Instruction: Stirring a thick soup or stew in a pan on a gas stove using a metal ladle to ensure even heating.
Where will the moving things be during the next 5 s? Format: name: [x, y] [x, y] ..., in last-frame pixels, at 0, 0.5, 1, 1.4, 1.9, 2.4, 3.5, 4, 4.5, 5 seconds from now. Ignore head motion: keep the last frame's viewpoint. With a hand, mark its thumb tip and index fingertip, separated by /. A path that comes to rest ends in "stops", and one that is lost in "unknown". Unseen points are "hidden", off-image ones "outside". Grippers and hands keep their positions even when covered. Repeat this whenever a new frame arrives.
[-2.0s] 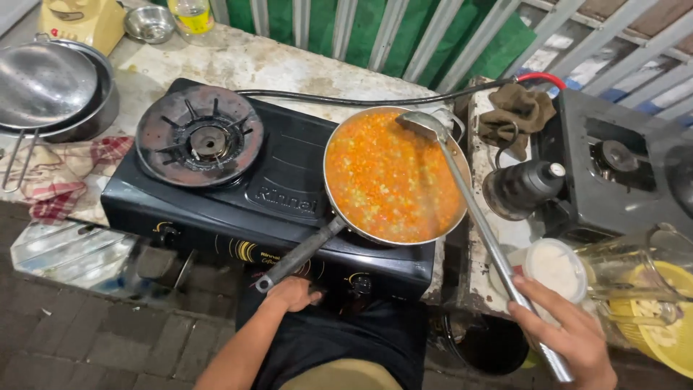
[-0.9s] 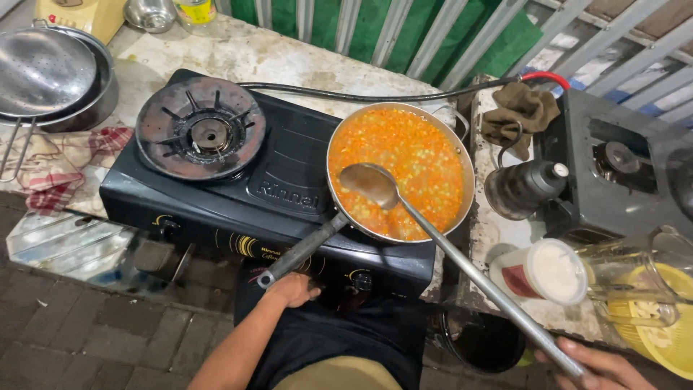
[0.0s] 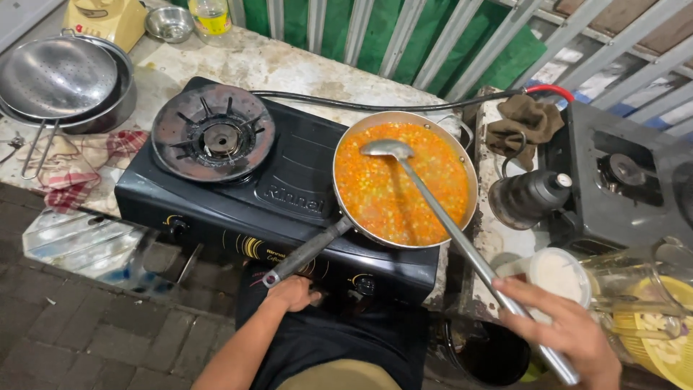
long metal ladle: [457, 235] [486, 236] [506, 237] [506, 238] [502, 267] [513, 233] [458, 248] [503, 218] [461, 215] [451, 249]

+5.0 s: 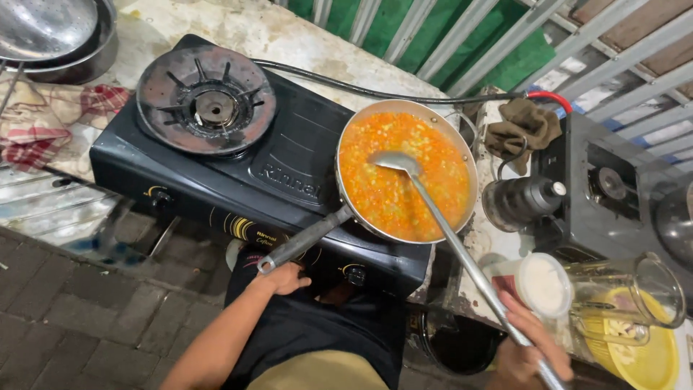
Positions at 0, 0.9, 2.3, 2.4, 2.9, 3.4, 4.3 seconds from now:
long metal ladle: [461, 252] [470, 269] [508, 226] [497, 227] [443, 241] [498, 254] [437, 220]
right hand: [530, 352]/[510, 317] [497, 311]/[492, 295] [515, 307]/[521, 300] [502, 294]/[505, 289] [458, 315]/[458, 318] [549, 389]/[533, 347] [437, 301]/[437, 298]

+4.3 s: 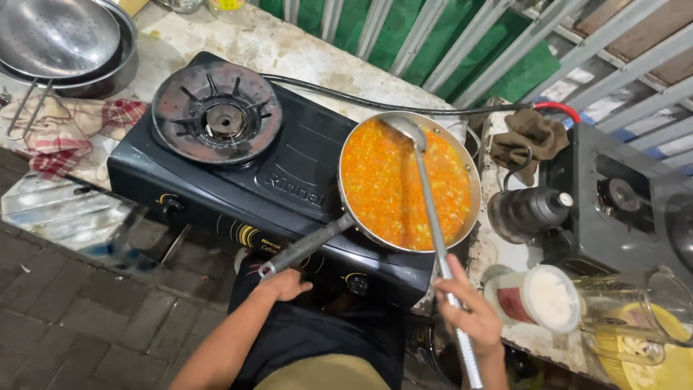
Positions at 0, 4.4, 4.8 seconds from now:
long metal ladle: [435, 227] [423, 259] [423, 259]
left hand: [313, 284]/[299, 281] [326, 282]/[313, 283] [326, 283]/[315, 280]

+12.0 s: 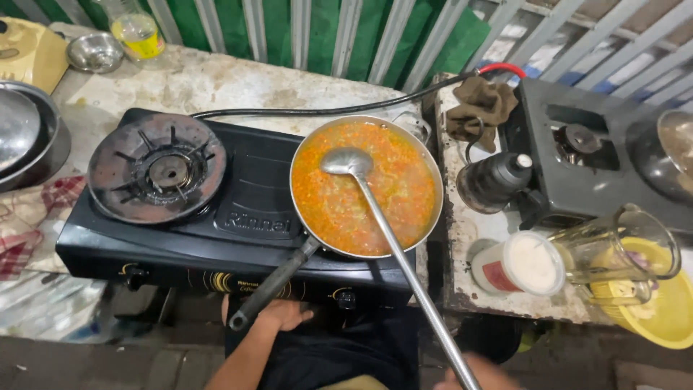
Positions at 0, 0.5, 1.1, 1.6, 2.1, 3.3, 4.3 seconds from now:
long metal ladle: [397, 253] [397, 253] [452, 217] [462, 256] [436, 265] [416, 289] [462, 252]
left hand: [314, 312]/[306, 308] [312, 311]/[297, 312] [304, 311]/[285, 305] [306, 310]/[287, 319] [308, 309]/[289, 312] stops
right hand: [435, 384]/[449, 381] [409, 303]/[417, 247] [472, 250]/[457, 220] [471, 278]/[466, 265] [466, 299]/[451, 274] [442, 329]/[425, 293] [472, 282]/[467, 255]

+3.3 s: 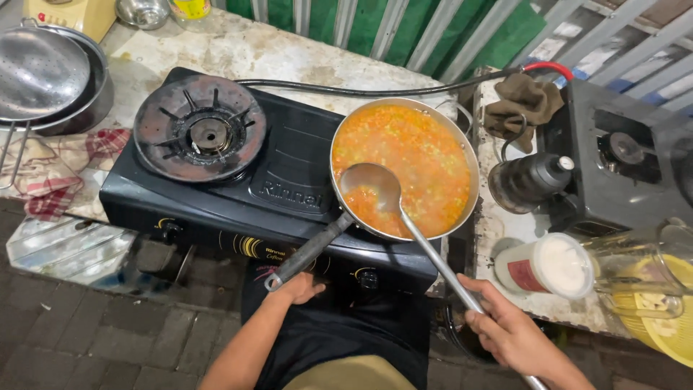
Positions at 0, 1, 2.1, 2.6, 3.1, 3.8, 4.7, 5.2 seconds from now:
long metal ladle: [446, 273] [497, 242] [491, 200] [485, 249] [476, 257] [507, 228] [471, 247] [500, 228]
right hand: [470, 313]/[455, 278] [506, 271]/[502, 246] [501, 242]/[499, 202] [494, 283]/[491, 260] [501, 294]/[483, 261] [513, 266]/[514, 235] [495, 290]/[481, 254] [503, 257]/[504, 229]

